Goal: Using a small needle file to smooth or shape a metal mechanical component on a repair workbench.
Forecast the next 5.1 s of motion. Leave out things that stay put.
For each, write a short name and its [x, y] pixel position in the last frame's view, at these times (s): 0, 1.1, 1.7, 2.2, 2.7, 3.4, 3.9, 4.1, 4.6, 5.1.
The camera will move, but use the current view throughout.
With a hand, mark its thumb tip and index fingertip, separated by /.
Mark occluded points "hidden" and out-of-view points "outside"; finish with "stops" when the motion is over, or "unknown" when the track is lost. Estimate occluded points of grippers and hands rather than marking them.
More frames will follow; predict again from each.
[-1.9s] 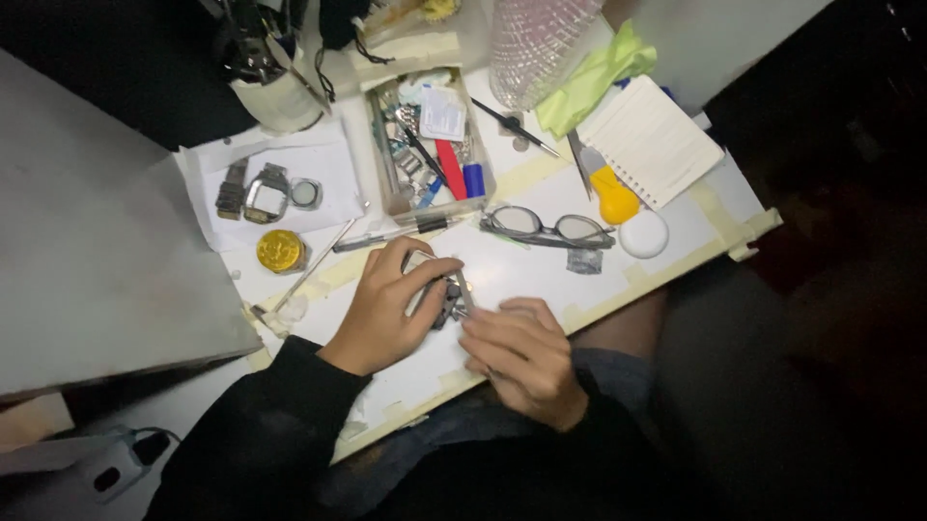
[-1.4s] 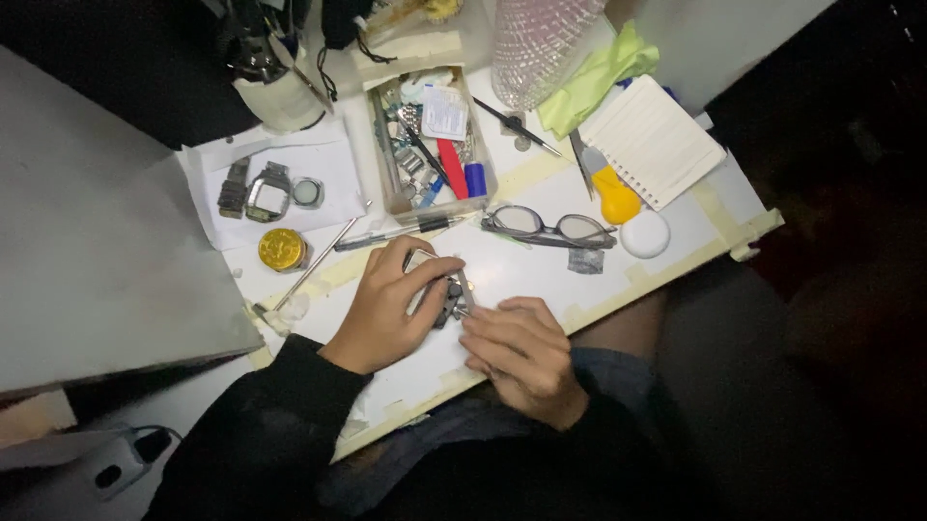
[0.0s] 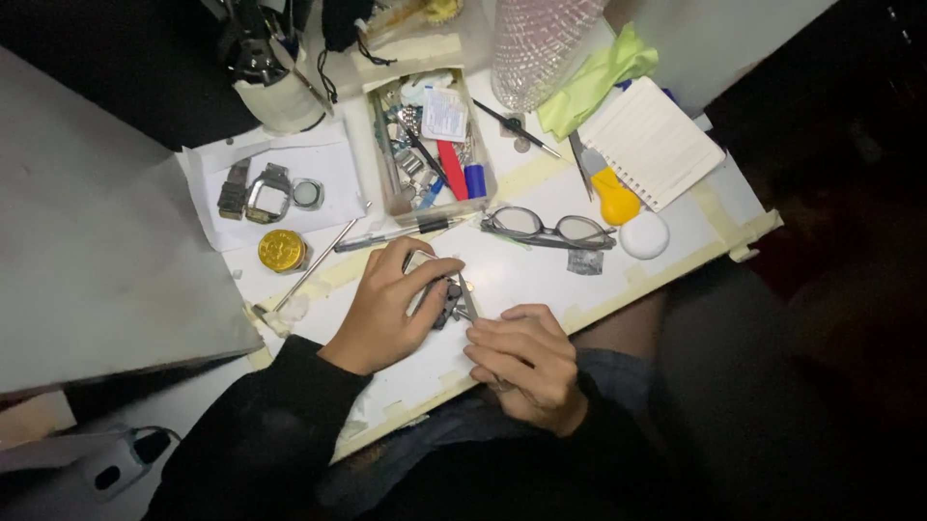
right hand: [465, 366]/[462, 350] [458, 368]/[459, 350] [461, 367]/[460, 349] [468, 388]/[461, 349] [473, 383]/[461, 349] [468, 377]/[461, 348] stops

